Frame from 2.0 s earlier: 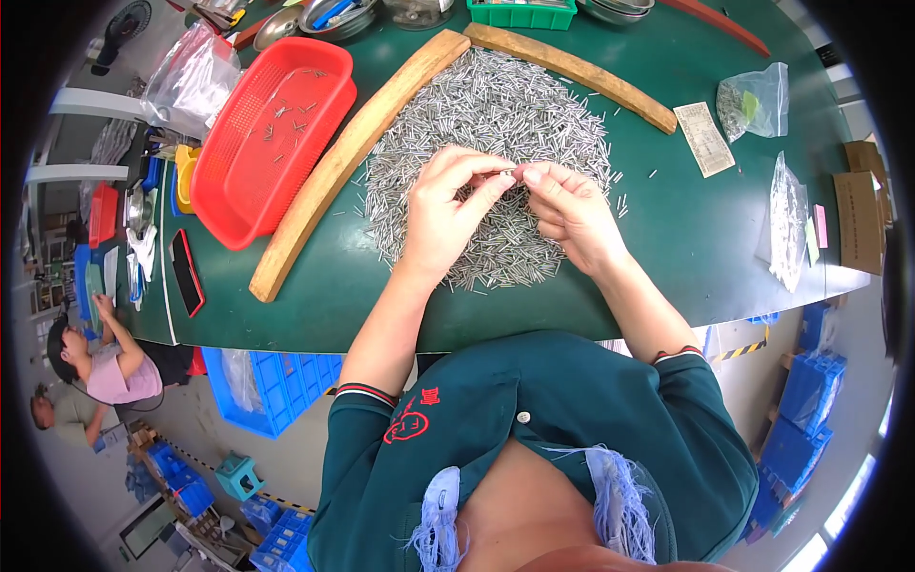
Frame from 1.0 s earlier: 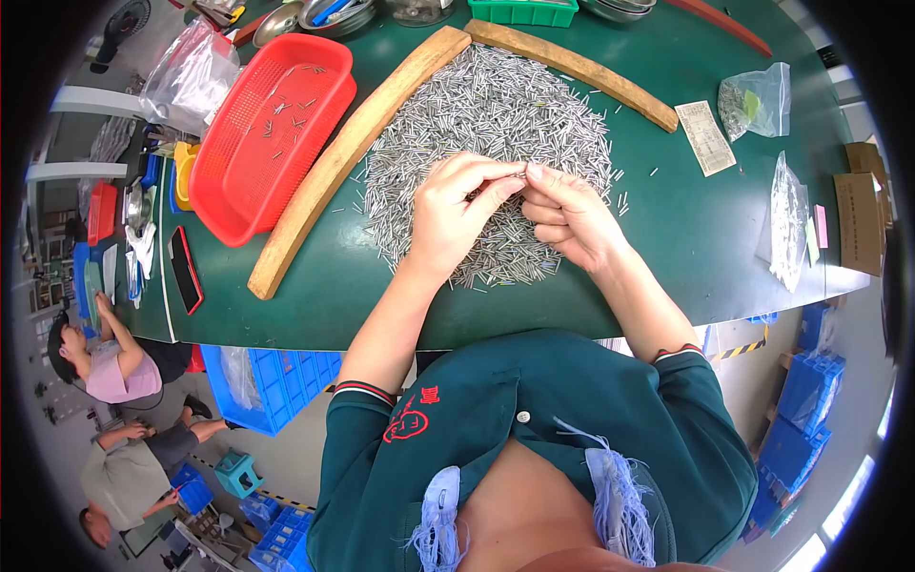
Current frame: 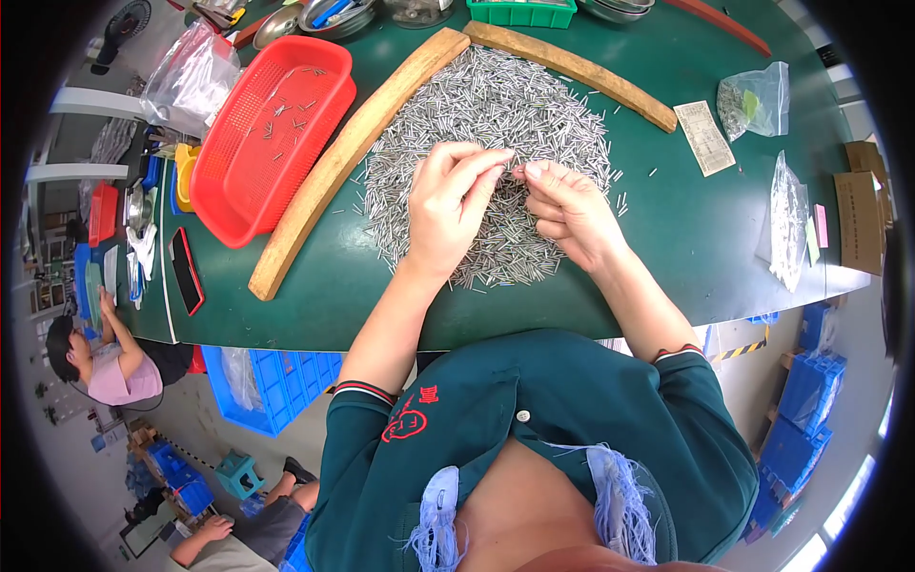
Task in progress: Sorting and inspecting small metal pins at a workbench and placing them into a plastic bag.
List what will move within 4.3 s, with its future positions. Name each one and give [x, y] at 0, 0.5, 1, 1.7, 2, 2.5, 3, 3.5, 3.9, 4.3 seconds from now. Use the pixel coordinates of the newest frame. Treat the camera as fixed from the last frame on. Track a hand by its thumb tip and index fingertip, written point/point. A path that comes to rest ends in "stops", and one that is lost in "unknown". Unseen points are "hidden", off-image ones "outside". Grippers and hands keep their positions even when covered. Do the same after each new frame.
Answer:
bunch of small metal pins: [522, 173] [517, 173] [512, 169] [514, 171] [523, 175] [573, 190] [513, 168] [514, 175] [521, 169] [545, 183]
left hand: [499, 174]/[503, 155] [512, 184]/[518, 144] [503, 175]/[499, 127] [505, 175]/[499, 125] [516, 182]/[518, 139] [499, 198]/[482, 178] [498, 176]/[498, 159] [506, 183]/[515, 160] [504, 177]/[508, 160] [501, 175]/[511, 158]
right hand: [532, 167]/[521, 181] [525, 179]/[520, 181] [528, 176]/[514, 174] [528, 177]/[515, 173] [530, 173]/[522, 179] [578, 135]/[560, 160] [530, 167]/[515, 176] [521, 178]/[514, 174] [537, 165]/[523, 177] [544, 168]/[531, 180]

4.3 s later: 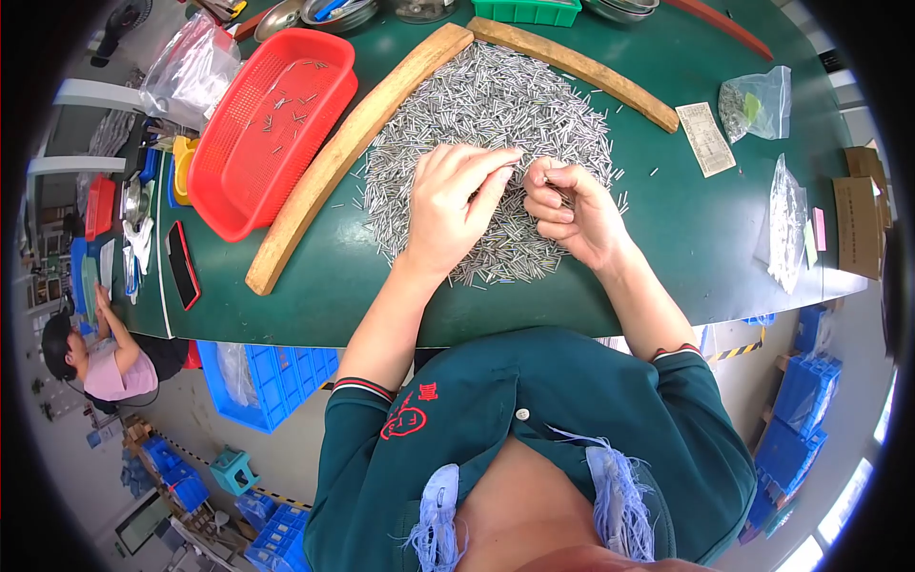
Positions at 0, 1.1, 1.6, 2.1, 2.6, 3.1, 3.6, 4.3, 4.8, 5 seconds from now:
bunch of small metal pins: [548, 180] [526, 170] [527, 185] [529, 191] [537, 179] [545, 167] [562, 185] [524, 174] [542, 158] [535, 164]
left hand: [504, 171]/[514, 155] [515, 180]/[518, 161] [517, 182]/[514, 170] [519, 188]/[510, 178] [522, 192]/[517, 148] [505, 185]/[490, 148] [498, 185]/[497, 173] [506, 184]/[511, 168] [502, 163]/[501, 150] [491, 163]/[485, 154]
right hand: [547, 165]/[534, 177] [534, 167]/[527, 179] [530, 171]/[521, 187] [529, 170]/[522, 193] [536, 171]/[520, 186] [545, 156]/[540, 174] [556, 151]/[548, 169] [517, 182]/[523, 179] [548, 155]/[536, 166] [552, 155]/[548, 169]

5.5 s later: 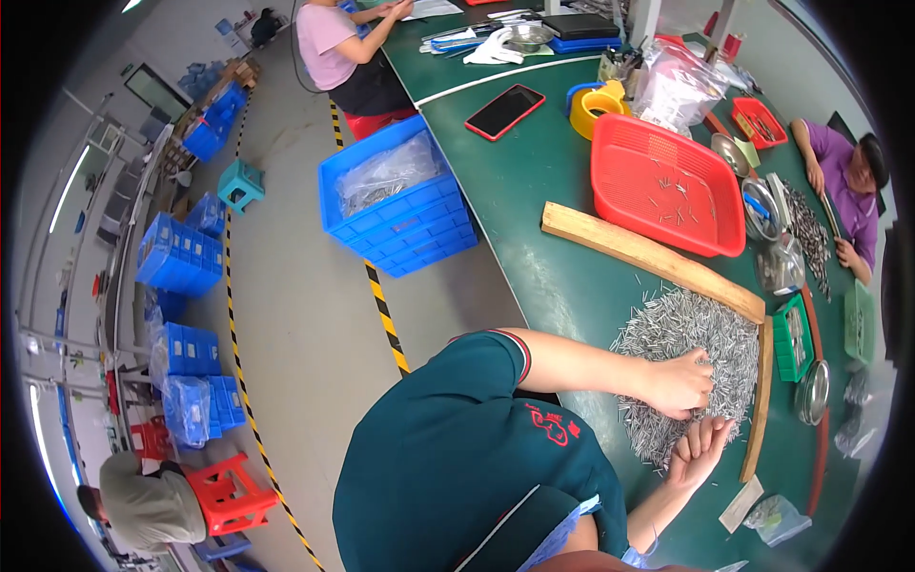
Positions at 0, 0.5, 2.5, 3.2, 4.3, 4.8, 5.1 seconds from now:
left hand: [685, 414]/[690, 402] [720, 400]/[720, 393] [687, 397]/[693, 394] [699, 393]/[710, 392] [700, 407]/[714, 404] [713, 392]/[719, 393] [708, 418]/[713, 415]
right hand: [731, 420]/[716, 427] [724, 414]/[717, 401] [723, 419]/[716, 418] [708, 408]/[700, 402] [707, 409]/[700, 410] [718, 416]/[710, 415] [723, 418]/[709, 429]

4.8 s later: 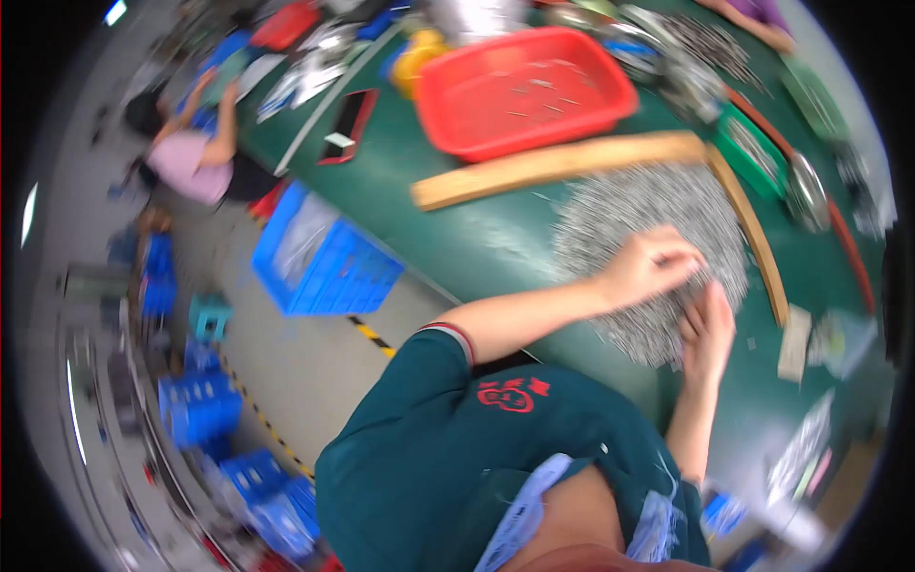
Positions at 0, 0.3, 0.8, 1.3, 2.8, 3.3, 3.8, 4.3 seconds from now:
left hand: [690, 267]/[698, 263] [701, 296]/[705, 289] [704, 294]/[715, 287] [705, 297]/[707, 287] [702, 288]/[701, 277] [702, 287]/[703, 279] [686, 274]/[694, 266] [683, 281]/[691, 272]
right hand: [714, 285]/[704, 288] [721, 284]/[712, 302] [725, 282]/[709, 280] [719, 282]/[708, 286] [717, 286]/[704, 283] [715, 282]/[708, 289] [697, 285]/[687, 275] [695, 288]/[683, 282]

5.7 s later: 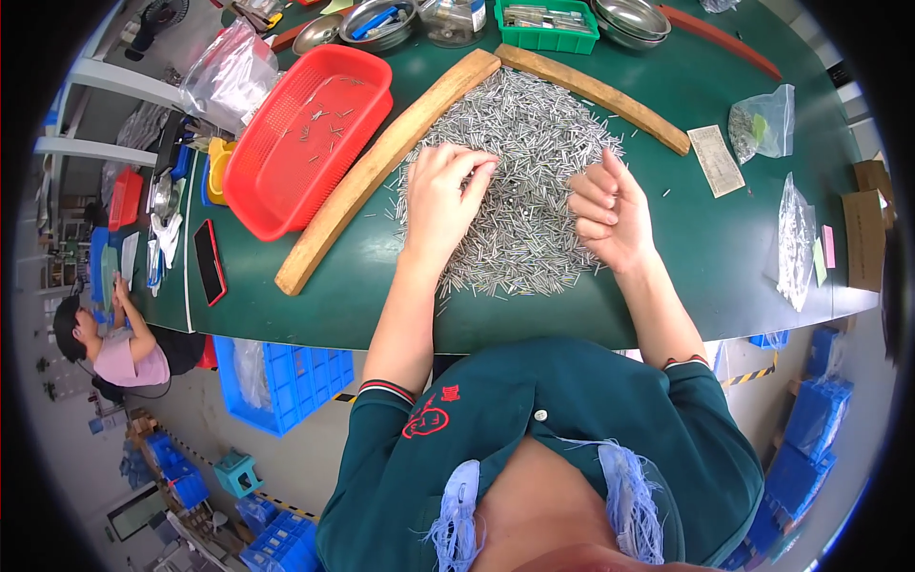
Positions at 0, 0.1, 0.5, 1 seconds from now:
bunch of small metal pins: [606, 160] [600, 161] [576, 166] [538, 178]
left hand: [493, 170]/[492, 159] [494, 183]/[488, 175] [513, 199]/[514, 188] [524, 183]/[529, 170]
right hand: [610, 151]/[616, 188] [638, 141]/[639, 183] [582, 162]/[556, 175] [551, 186]/[534, 187]

